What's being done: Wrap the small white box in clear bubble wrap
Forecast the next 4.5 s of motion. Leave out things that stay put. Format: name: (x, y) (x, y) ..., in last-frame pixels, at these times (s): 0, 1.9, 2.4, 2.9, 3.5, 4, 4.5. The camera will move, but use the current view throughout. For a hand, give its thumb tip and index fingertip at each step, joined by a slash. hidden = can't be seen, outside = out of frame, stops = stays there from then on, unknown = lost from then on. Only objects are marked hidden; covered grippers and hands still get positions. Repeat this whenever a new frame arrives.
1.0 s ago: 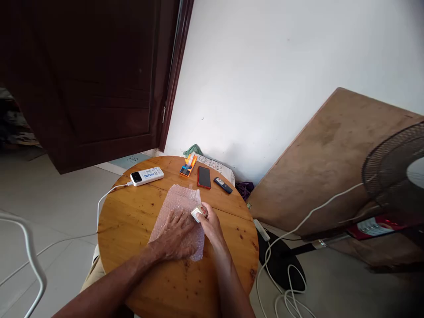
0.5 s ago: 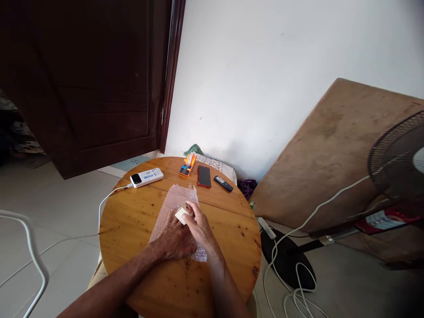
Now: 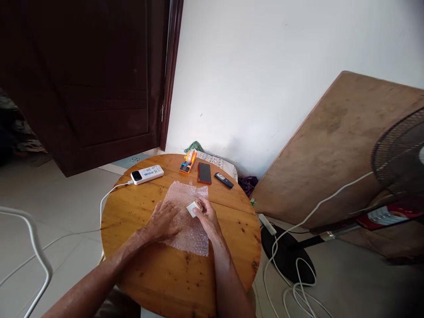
small white box: (193, 208) (186, 212) stops
clear bubble wrap sheet: (185, 218) (184, 218) (184, 217) (185, 206) stops
left hand: (177, 229)/(180, 212) (165, 245)/(175, 234) (168, 236)/(170, 240) (178, 206)/(180, 209) (184, 208)/(187, 199) (183, 211)/(187, 207) (183, 210)/(187, 208)
right hand: (194, 209)/(197, 198) (191, 223)/(190, 203) (192, 219)/(192, 202) (195, 215)/(197, 200) (197, 209)/(198, 213) (197, 214)/(198, 217) (198, 211)/(193, 209)

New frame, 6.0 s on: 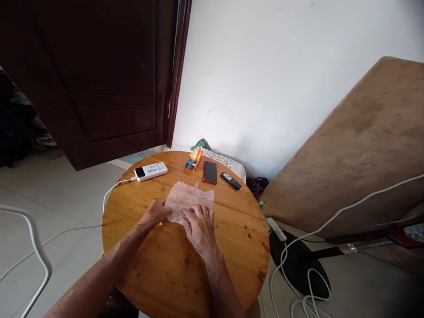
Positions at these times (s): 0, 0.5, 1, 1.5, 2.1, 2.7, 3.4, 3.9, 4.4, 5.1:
clear bubble wrap sheet: (189, 203) (196, 202) (197, 201) (197, 208) (197, 209) (197, 209) (192, 204) stops
left hand: (170, 210)/(171, 210) (180, 207)/(181, 208) (181, 217)/(185, 217) (185, 215)/(186, 216) (185, 215)/(192, 212) (186, 217)/(194, 214) (187, 217)/(196, 210) (186, 217)/(188, 215) (187, 217)/(191, 218) (191, 218)/(186, 219)
right hand: (184, 218)/(181, 211) (184, 218)/(182, 215) (190, 223)/(187, 210) (205, 215)/(201, 207) (205, 218)/(208, 217) (203, 220)/(206, 226) (195, 208)/(198, 199) (190, 215)/(199, 202) (194, 216)/(196, 206) (196, 230)/(200, 202)

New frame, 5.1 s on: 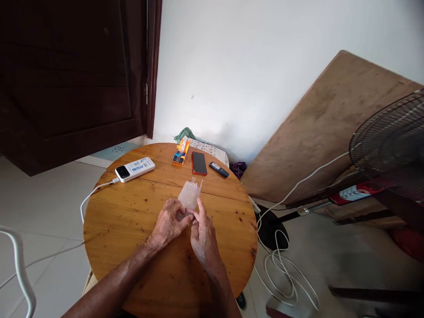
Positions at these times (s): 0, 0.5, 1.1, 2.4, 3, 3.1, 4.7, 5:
clear bubble wrap sheet: (189, 198) (190, 201) (190, 200) (188, 199) (189, 199) (189, 200) (183, 213) (185, 209)
left hand: (189, 215)/(184, 216) (179, 219)/(185, 214) (180, 220)/(189, 217) (182, 219)/(191, 215) (182, 218)/(189, 212) (182, 218)/(188, 211) (182, 212)/(181, 210) (184, 213)/(185, 204)
right hand: (195, 225)/(197, 198) (204, 210)/(202, 196) (197, 199)/(189, 200) (190, 188)/(192, 189) (192, 190)/(196, 191) (192, 194)/(196, 195) (186, 227)/(188, 204) (185, 214)/(190, 195)

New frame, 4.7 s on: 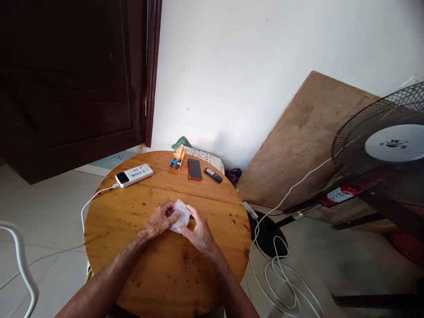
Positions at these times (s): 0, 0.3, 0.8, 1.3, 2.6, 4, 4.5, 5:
small white box: (180, 217) (181, 213) (180, 212) (180, 211) (175, 208) (175, 204) stops
clear bubble wrap sheet: (180, 216) (181, 212) (180, 210) (180, 210) (174, 206) stops
left hand: (178, 214)/(177, 212) (180, 215)/(181, 207) (177, 213)/(175, 195) (176, 212)/(175, 193) (173, 204)/(173, 194) (160, 197)/(163, 191) (158, 196)/(163, 191) (163, 198)/(167, 193)
right hand: (182, 228)/(184, 206) (181, 216)/(186, 199) (182, 199)/(182, 194) (185, 196)/(184, 200) (181, 211)/(174, 206) (200, 267)/(197, 263) (199, 264)/(196, 260) (197, 248)/(193, 243)

